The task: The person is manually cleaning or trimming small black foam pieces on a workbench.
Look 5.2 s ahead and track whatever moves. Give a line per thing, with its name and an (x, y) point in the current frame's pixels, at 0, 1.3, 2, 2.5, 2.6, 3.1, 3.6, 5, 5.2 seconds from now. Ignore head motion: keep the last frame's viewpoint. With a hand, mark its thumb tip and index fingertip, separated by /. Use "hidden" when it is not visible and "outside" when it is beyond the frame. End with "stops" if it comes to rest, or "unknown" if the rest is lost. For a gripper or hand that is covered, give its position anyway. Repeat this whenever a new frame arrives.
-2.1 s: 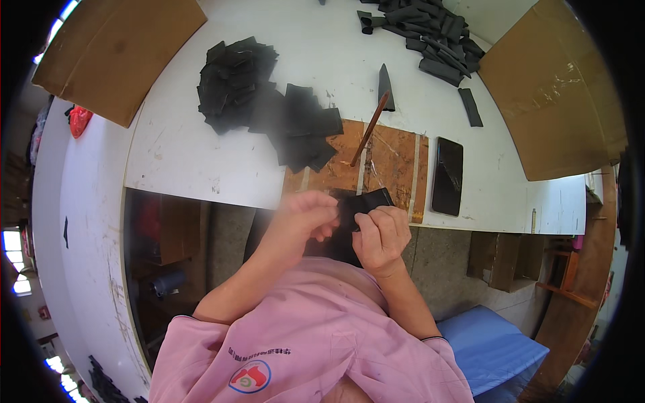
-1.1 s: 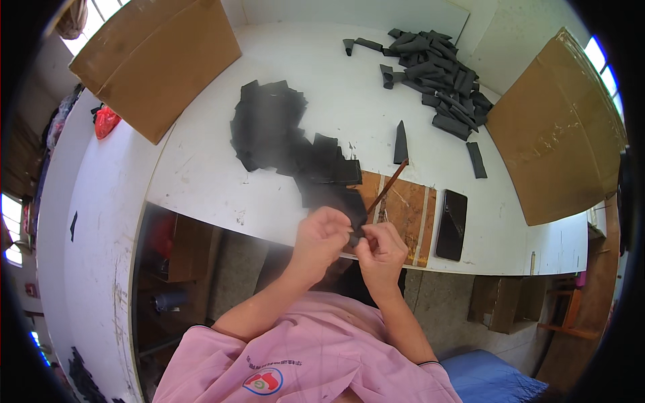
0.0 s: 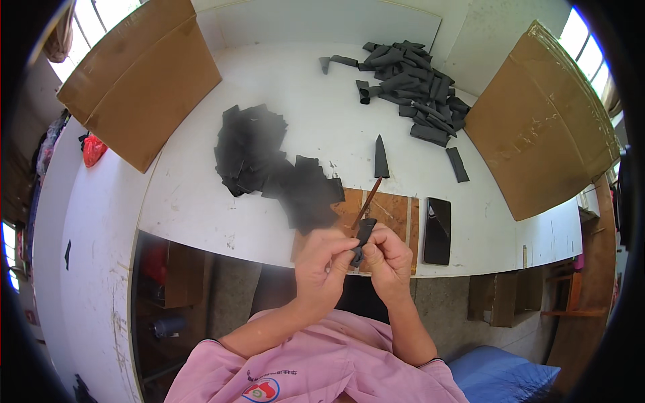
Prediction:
black fabric sleeve: (363, 240) (373, 183) (363, 195) (372, 203) (372, 201) (365, 197) (371, 208) (364, 202) (365, 180)
left hand: (347, 249)/(354, 238) (354, 173)/(371, 160) (341, 181)/(352, 170) (365, 199)/(367, 182) (363, 201)/(369, 189) (382, 197)/(378, 190) (377, 188)/(380, 187) (368, 187)/(370, 183) (318, 160)/(315, 157)
right hand: (362, 247)/(366, 249) (390, 169)/(386, 187) (368, 184)/(368, 198) (375, 194)/(370, 202) (381, 198)/(380, 197) (360, 214)/(367, 211) (358, 220)/(366, 216) (352, 215)/(366, 215) (367, 190)/(377, 200)

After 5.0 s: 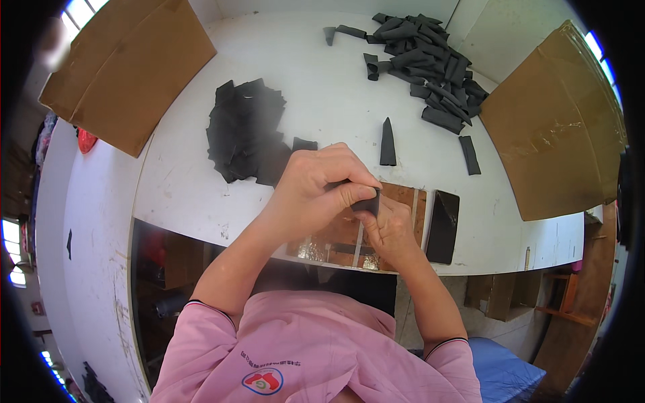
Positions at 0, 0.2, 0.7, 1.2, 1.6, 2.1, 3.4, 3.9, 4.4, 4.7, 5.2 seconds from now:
black fabric sleeve: (365, 199) (366, 175) (408, 97) stops
black fabric sleeve: hidden hidden (303, 157) (318, 216) (349, 233) (346, 235) (340, 215) (345, 250) (378, 251) (362, 190) (359, 190)
left hand: (369, 194)/(372, 189) (315, 151)/(312, 146) (296, 156)/(287, 155) (313, 197)/(315, 193) (331, 232)/(334, 231) (326, 233)/(330, 231) (325, 231)/(323, 213) (335, 264)/(346, 234) (363, 248)/(374, 225) (343, 181)/(364, 167) (342, 188)/(356, 172)
right hand: (351, 214)/(367, 214) (368, 192)/(379, 200) (366, 227)/(361, 237) (335, 241)/(344, 238) (356, 242)/(358, 237) (364, 243)/(365, 235) (344, 233)/(339, 237) (356, 250)/(352, 251) (392, 220)/(389, 230) (378, 182)/(376, 199) (367, 187)/(364, 200)

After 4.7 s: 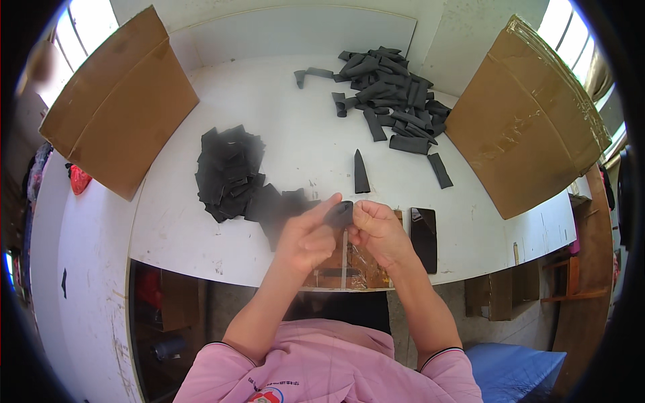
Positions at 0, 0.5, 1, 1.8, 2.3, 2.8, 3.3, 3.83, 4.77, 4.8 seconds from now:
black fabric sleeve: (341, 215) (338, 216) (347, 227) (355, 217) (334, 222) (424, 111) (408, 139) stops
black fabric sleeve: hidden hidden hidden hidden hidden hidden (302, 220) (328, 263) stops
left hand: (321, 207)/(339, 192) (321, 213)/(332, 199) (339, 223)/(343, 205) (362, 224)/(362, 218) (316, 205)/(323, 205) (315, 217)/(312, 202) (291, 206)/(293, 201) (299, 244)/(313, 236) (322, 261)/(326, 256) (321, 260)/(323, 255)
right hand: (352, 204)/(351, 219) (343, 211)/(342, 223) (348, 215)/(344, 222) (343, 238)/(344, 233) (335, 238)/(347, 237) (393, 150)/(378, 178) (342, 262)/(338, 271) (306, 264)/(318, 250) (342, 268)/(347, 261) (341, 268)/(346, 260)

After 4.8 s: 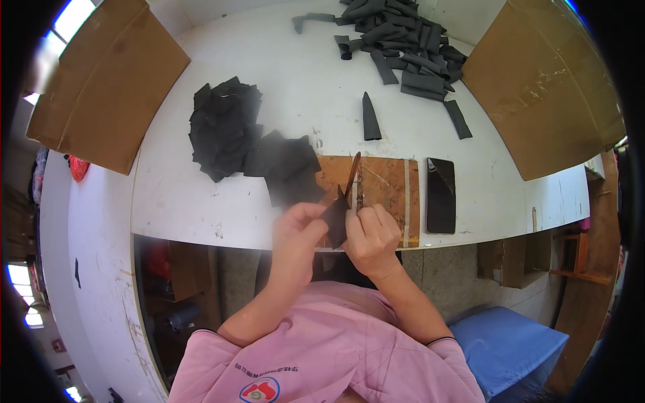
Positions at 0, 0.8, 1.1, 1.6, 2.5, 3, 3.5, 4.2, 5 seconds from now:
black fabric sleeve: (337, 219) (344, 197) (336, 202) (356, 235) (349, 180) (340, 174) (369, 177) (338, 179) (426, 55)
left hand: (325, 219)/(328, 214) (327, 229)/(325, 213) (315, 221)/(313, 201) (337, 253)/(347, 213) (328, 175)/(341, 160) (329, 173)/(333, 157) (374, 186)/(374, 176) (310, 155)/(321, 151) (225, 197)/(227, 194)
right hand: (348, 227)/(354, 218) (343, 224)/(344, 221) (341, 227)/(333, 226) (362, 231)/(360, 236) (354, 168)/(353, 181) (350, 182)/(360, 170) (355, 194)/(353, 187) (342, 193)/(361, 195) (389, 165)/(391, 178)

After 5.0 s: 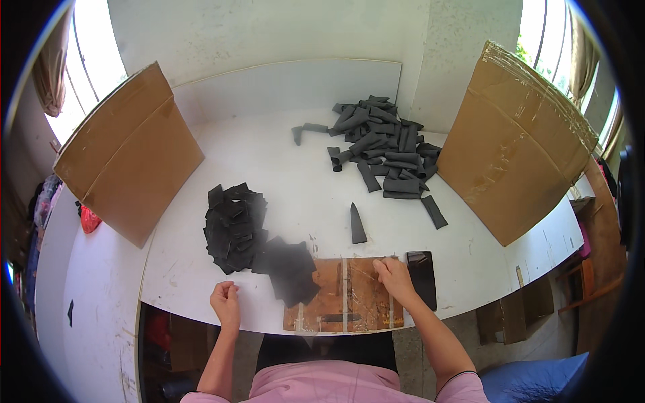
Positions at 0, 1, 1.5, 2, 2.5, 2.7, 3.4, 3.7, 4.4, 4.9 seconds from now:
left hand: (232, 288)/(234, 285) (225, 282)/(225, 281) (218, 279)/(219, 278) (214, 282)/(214, 280) (212, 283)/(212, 280) (214, 282)/(211, 284) (216, 293)/(216, 292) (221, 289)/(221, 286) (297, 273)/(292, 263) (297, 285)/(297, 284)
right hand: (373, 261)/(376, 272) (372, 268)/(376, 272) (367, 267)/(372, 272) (360, 265)/(366, 272) (358, 269)/(364, 277) (360, 270)/(367, 277) (365, 282)/(369, 287) (373, 274)/(376, 278) (372, 271)/(376, 276) (352, 296)/(356, 295)

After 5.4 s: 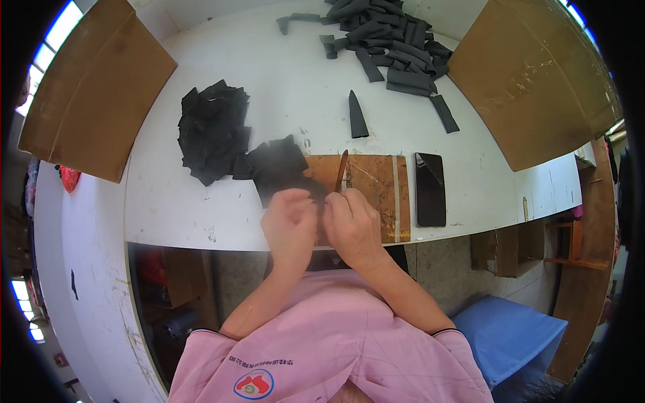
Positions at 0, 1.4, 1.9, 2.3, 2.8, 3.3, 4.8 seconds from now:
black fabric sleeve: (316, 199) (340, 213) (327, 164) (339, 163) (319, 165) (350, 173) (338, 169)
left hand: (312, 206)/(306, 196) (327, 186)/(332, 182) (307, 150)/(319, 137) (317, 154)/(328, 140) (302, 154)/(319, 130) (334, 169)/(339, 155) (304, 153)/(319, 147)
right hand: (331, 206)/(331, 200) (352, 193)/(360, 193) (346, 142)/(347, 165) (349, 137)/(349, 158) (334, 145)/(338, 164) (354, 153)/(354, 159) (336, 190)/(352, 181)

